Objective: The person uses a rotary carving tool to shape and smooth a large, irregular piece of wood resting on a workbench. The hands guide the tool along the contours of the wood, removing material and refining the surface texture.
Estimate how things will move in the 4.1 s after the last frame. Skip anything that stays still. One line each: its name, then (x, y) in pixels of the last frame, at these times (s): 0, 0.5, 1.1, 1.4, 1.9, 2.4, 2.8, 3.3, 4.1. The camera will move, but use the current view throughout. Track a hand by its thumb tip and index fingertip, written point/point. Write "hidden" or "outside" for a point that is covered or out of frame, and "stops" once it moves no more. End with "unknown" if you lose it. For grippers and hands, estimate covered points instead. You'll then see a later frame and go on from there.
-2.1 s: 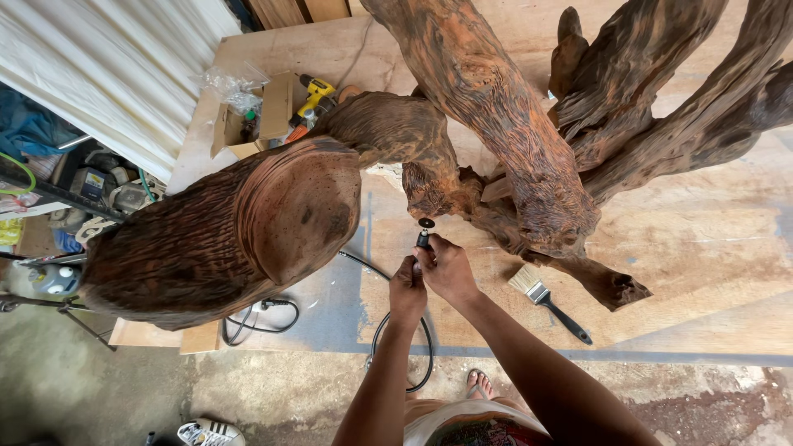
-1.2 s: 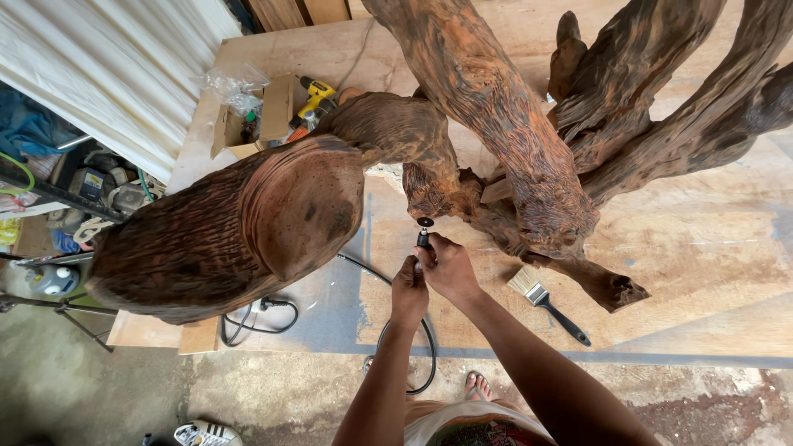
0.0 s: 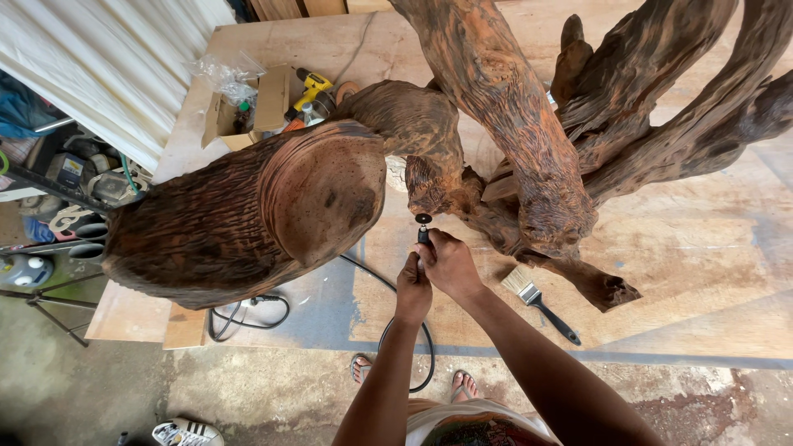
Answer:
black flex-shaft rotary carving tool: (423, 242) (433, 237) (427, 240) (421, 242) (428, 265) (450, 248) (453, 241) (438, 241) (432, 239)
left hand: (424, 264)/(435, 271) (435, 263)/(446, 270) (424, 265)/(434, 274) (422, 268)/(431, 275) (437, 322)/(442, 329) (479, 314)/(491, 310) (472, 306)/(479, 289) (434, 251)/(432, 242) (436, 244)/(431, 237)
right hand: (418, 251)/(428, 249) (429, 250)/(440, 249) (423, 249)/(430, 252) (419, 251)/(425, 254) (432, 255)/(418, 256) (450, 257)/(444, 249) (448, 248)/(450, 238) (438, 248)/(435, 242) (433, 247)/(429, 243)

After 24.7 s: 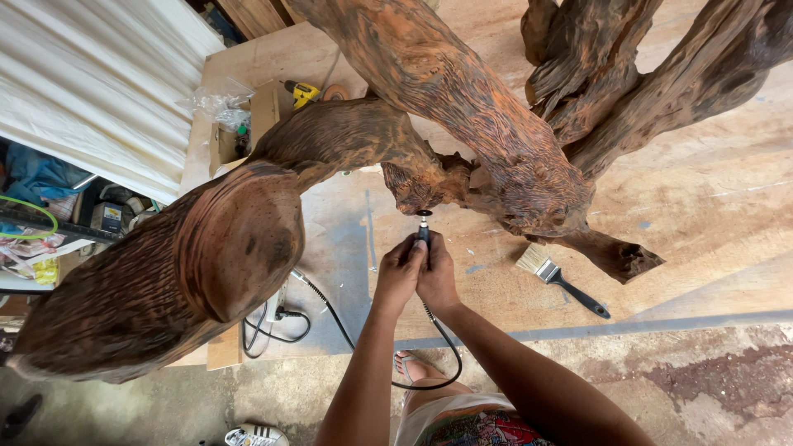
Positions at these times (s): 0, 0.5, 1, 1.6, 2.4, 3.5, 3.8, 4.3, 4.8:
left hand: (424, 246)/(420, 238) (421, 249)/(419, 242) (428, 249)/(426, 242) (442, 245)/(441, 235) (441, 249)/(442, 236) (429, 249)/(432, 234) stops

